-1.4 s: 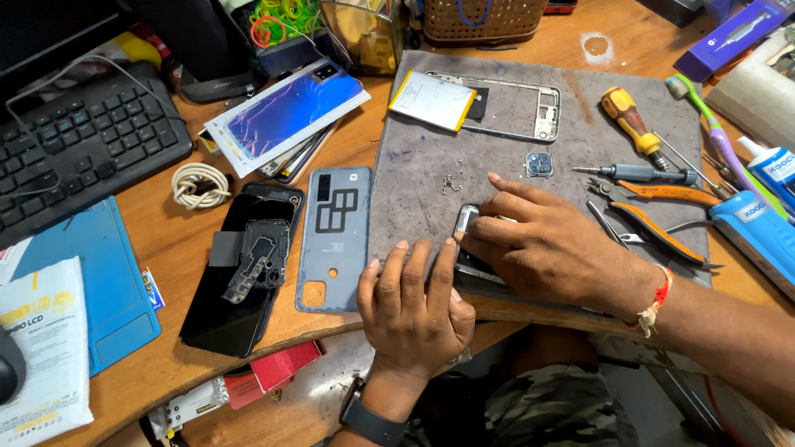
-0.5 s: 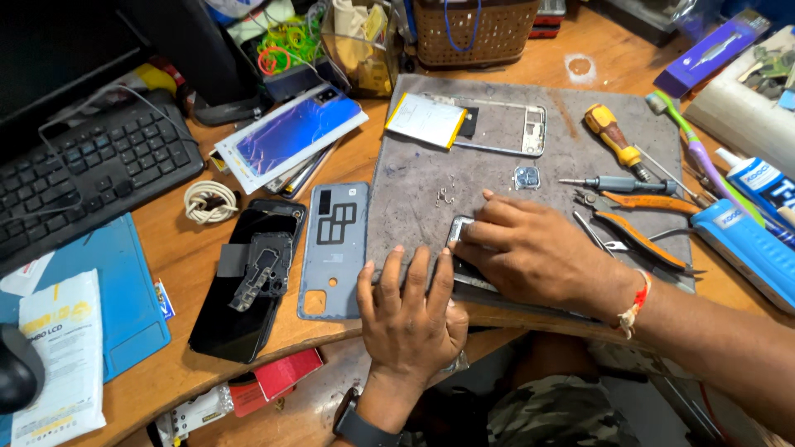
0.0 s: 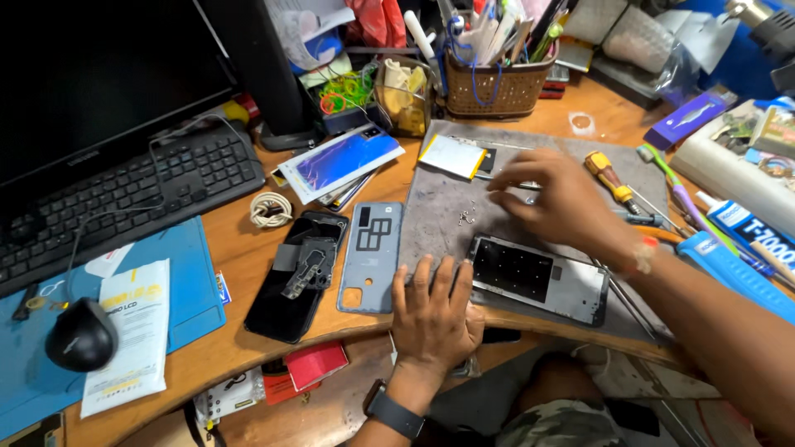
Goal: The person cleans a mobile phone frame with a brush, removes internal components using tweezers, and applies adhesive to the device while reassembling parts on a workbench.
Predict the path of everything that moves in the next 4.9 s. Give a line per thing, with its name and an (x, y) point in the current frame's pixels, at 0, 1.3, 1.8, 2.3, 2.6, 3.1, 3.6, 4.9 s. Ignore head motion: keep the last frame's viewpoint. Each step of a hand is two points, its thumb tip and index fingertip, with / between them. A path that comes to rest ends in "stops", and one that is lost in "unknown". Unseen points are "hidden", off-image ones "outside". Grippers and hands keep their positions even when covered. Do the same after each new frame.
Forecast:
right hand: (496, 201)/(494, 194) (444, 191)/(442, 184) (441, 193)/(442, 194) (477, 245)/(476, 240) (477, 247)/(474, 240) (477, 250)/(471, 242) (473, 251)/(471, 245) (508, 242)/(503, 239)

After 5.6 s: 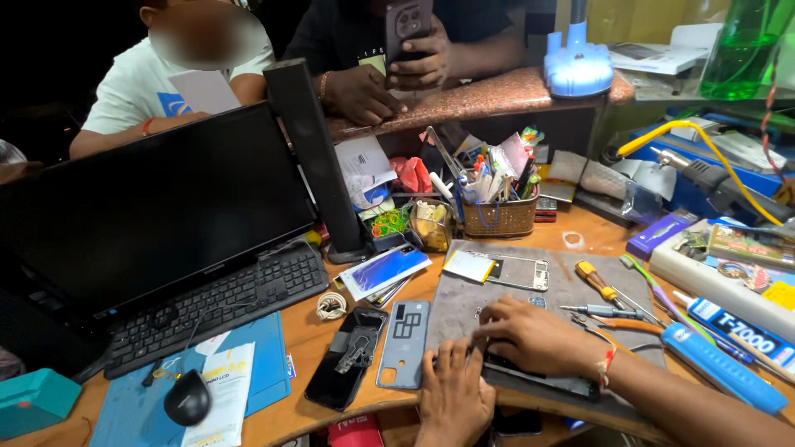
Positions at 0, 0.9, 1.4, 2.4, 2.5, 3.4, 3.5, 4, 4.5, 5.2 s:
left hand: (485, 385)/(475, 345) (482, 382)/(473, 337) (483, 364)/(479, 341) (485, 367)/(481, 336) (484, 367)/(480, 336) (477, 361)/(476, 327) (477, 360)/(474, 326) (474, 353)/(471, 323) (473, 353)/(474, 325) (476, 360)/(480, 335)
right hand: (493, 350)/(478, 337) (493, 346)/(480, 332) (497, 344)/(482, 316) (498, 341)/(483, 316) (499, 342)/(483, 315) (501, 339)/(484, 311) (503, 336)/(486, 311) (512, 327)/(498, 315) (512, 323)/(499, 313) (506, 329)/(494, 321)

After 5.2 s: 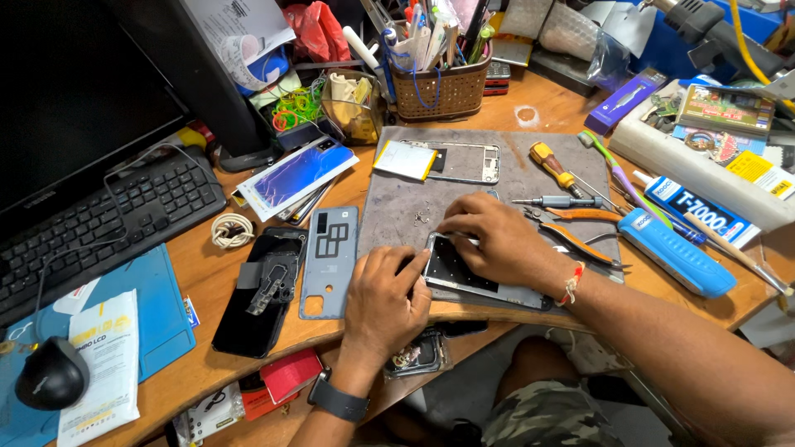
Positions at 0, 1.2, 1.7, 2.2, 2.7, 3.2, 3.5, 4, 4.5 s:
phone display frame with black and silver inside: (482, 277) (475, 284) (476, 285) (468, 282) (470, 283) (474, 281) (475, 282) (467, 286) (480, 278)
right hand: (456, 242)/(442, 233) (451, 255)/(432, 248) (452, 255)/(426, 249) (449, 257)/(425, 252) (450, 256)/(428, 247) (448, 253)/(438, 238) (448, 255)/(437, 238) (454, 265)/(430, 253) (454, 252)/(436, 234)

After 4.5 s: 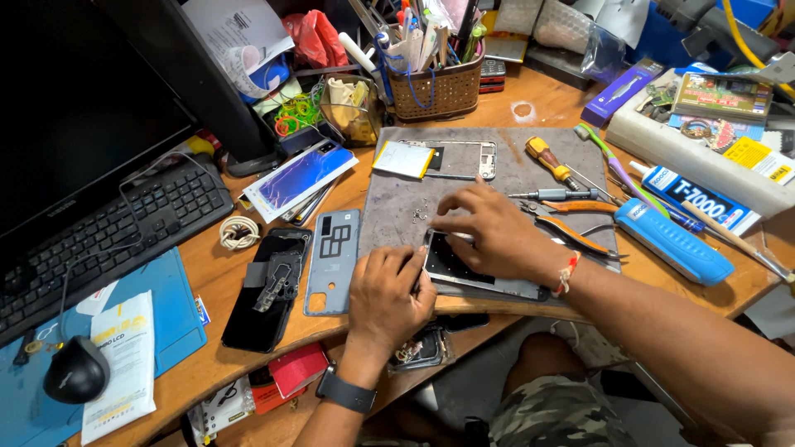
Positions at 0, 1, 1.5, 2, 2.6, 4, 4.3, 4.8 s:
phone display frame with black and silver inside: (477, 272) (475, 277) (471, 278) (472, 278) (459, 276) (461, 274) (454, 269) (459, 266)
right hand: (451, 247)/(433, 230) (447, 249)/(433, 235) (449, 254)/(424, 243) (452, 257)/(426, 246) (448, 264)/(430, 245) (458, 256)/(426, 246) stops

